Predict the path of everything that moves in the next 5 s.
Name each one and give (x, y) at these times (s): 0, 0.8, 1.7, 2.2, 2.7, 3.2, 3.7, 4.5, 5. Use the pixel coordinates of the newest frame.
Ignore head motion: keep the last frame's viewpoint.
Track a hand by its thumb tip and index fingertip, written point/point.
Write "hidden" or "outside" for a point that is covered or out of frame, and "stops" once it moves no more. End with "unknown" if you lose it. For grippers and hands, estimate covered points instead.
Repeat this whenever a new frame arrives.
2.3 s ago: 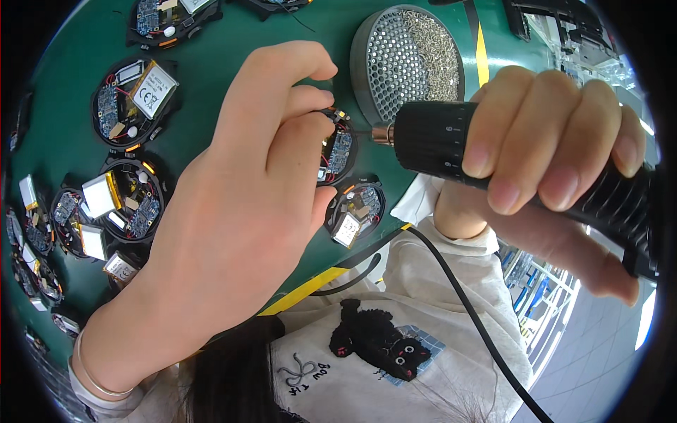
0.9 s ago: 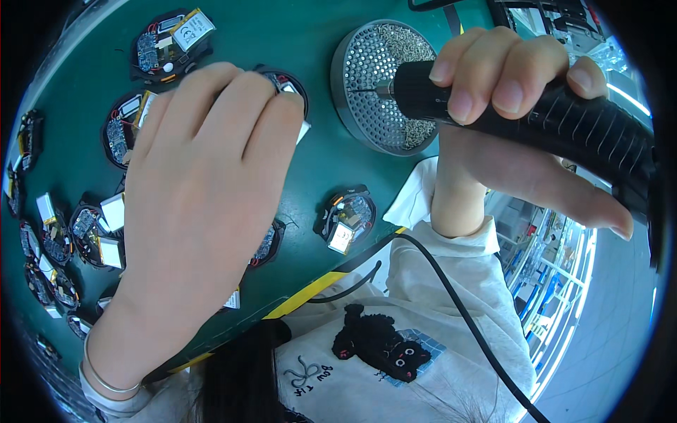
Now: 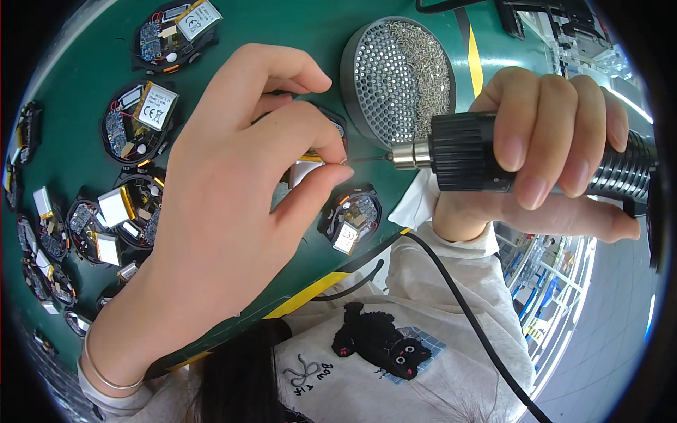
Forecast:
black electric screwdriver: (524, 157) (513, 171) (502, 183) (487, 180) (498, 173) (505, 168) (511, 168) (471, 151) (424, 333)
open black smartwatch case with battery: (314, 140) (326, 152) (319, 152) (307, 149) (301, 144) (301, 150) (301, 150) (291, 128) (329, 266)
left hand: (313, 170)/(312, 155) (314, 194)/(342, 137) (299, 201)/(318, 152) (290, 200)/(308, 149) (275, 197)/(300, 143) (282, 176)/(294, 161) (288, 174)/(300, 165) (276, 174)/(287, 123) (321, 279)/(335, 259)
right hand: (634, 240)/(621, 160) (590, 308)/(620, 193) (574, 338)/(607, 220) (564, 350)/(600, 225) unknown

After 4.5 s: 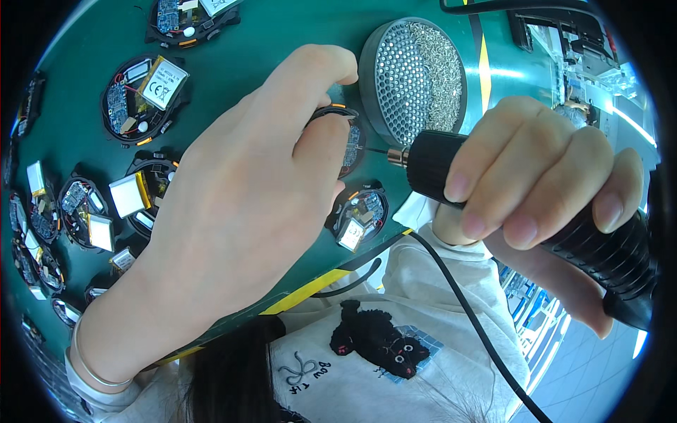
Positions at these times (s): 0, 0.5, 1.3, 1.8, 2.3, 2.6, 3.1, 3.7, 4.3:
black electric screwdriver: (524, 201) (444, 352) (498, 295) (517, 255) (490, 284) (511, 257) (543, 205) (552, 180) (544, 184)
open black smartwatch case with battery: (332, 142) (350, 283) (347, 281) (342, 259) (337, 245) (329, 220) (334, 144) hidden hidden
open black smartwatch case with battery: (190, 18) (190, 18) (190, 18) (190, 18) (190, 18) (190, 18) (190, 18) (326, 181) (328, 177)
left hand: (307, 189)/(331, 137) (338, 293)/(359, 277) (325, 302)/(352, 286) (320, 279)/(354, 259) (313, 262)/(349, 239) (309, 234)/(346, 205) (286, 191)/(309, 156) (299, 221)/(338, 195) (294, 216)/(335, 174)
right hand: (565, 350)/(610, 238) (477, 410)/(468, 404) (544, 347)/(566, 312) (556, 319)/(584, 281) (535, 368)/(541, 354) unknown

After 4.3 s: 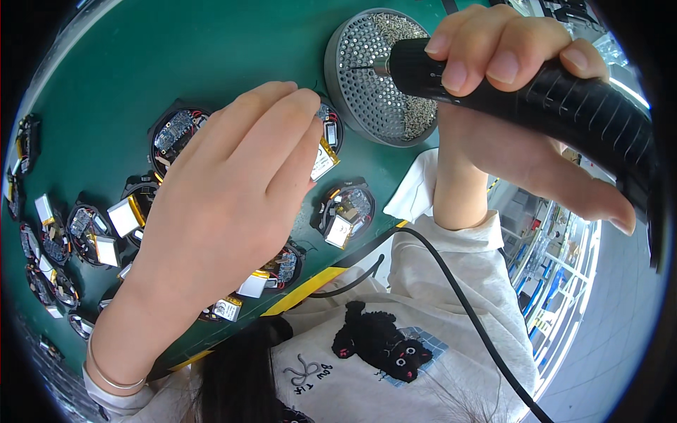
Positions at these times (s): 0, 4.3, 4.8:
open black smartwatch case with battery: (309, 129) (310, 113) (312, 112)
left hand: (284, 177)/(313, 123) (274, 175)/(293, 115) (273, 174)/(311, 118)

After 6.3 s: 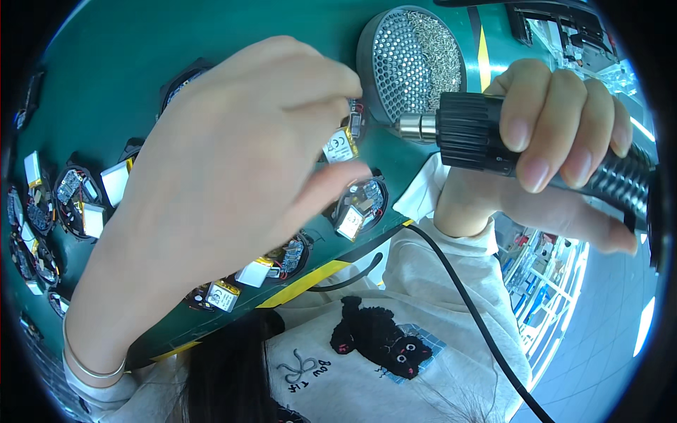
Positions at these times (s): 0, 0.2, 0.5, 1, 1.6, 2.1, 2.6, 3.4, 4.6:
black electric screwdriver: (529, 146) (531, 142) (531, 157) (517, 189) (531, 150) (525, 144) (524, 176) (555, 99) (534, 173)
open black smartwatch case with battery: (332, 123) (332, 123) (332, 123) (332, 123) (341, 118) (339, 118) (338, 121) (316, 111) (342, 115)
left hand: (300, 171)/(331, 129) (321, 146)/(338, 118) (312, 143)/(329, 128) (309, 165)/(331, 153) (303, 179)/(346, 123) (297, 167)/(338, 124) (310, 174)/(340, 127) (297, 152)/(307, 119) (314, 157)/(353, 121)
right hand: (627, 275)/(619, 175) (635, 233)/(615, 161) (631, 255)/(621, 174) (623, 303)/(624, 207) (598, 312)/(629, 181) (593, 308)/(623, 174) (580, 330)/(619, 213) unknown

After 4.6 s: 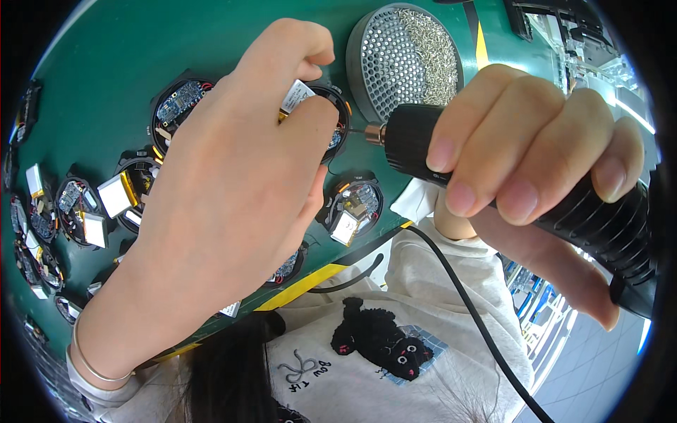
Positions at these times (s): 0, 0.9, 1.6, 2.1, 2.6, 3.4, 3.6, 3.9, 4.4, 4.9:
black electric screwdriver: (513, 174) hidden (549, 98) (548, 99) (538, 162) (538, 120) (555, 82) (556, 94) (544, 84) (533, 134)
open black smartwatch case with battery: (314, 122) (322, 125) (298, 131) (292, 131) (309, 131) (317, 114) outside stops
open black smartwatch case with battery: (186, 114) (186, 114) (186, 114) (186, 114) (186, 114) (186, 114) (178, 108) (166, 100) (303, 109) (299, 117)
left hand: (292, 163)/(324, 128) (314, 162)/(319, 118) (304, 183)/(325, 155) (293, 179)/(353, 94) (301, 166)/(389, 36) (307, 162)/(326, 100) (299, 75)/outside (222, 147)/(194, 80) (286, 165)/(310, 110) (276, 181)/(298, 113)

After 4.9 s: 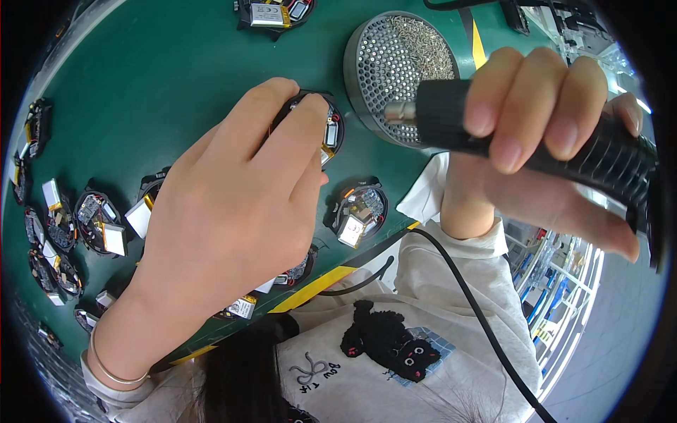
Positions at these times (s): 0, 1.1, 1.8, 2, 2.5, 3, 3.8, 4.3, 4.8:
black electric screwdriver: (529, 132) (503, 138) (502, 137) (502, 137) (501, 136) (490, 141) (517, 119) (523, 69) (534, 87)
left hand: (289, 188)/(307, 124) (289, 181)/(311, 121) (285, 188)/(306, 130) (284, 189)/(304, 131) (284, 189)/(305, 130) (285, 200)/(297, 134) (288, 176)/(310, 132) (289, 174)/(303, 139) (292, 170)/(310, 137)

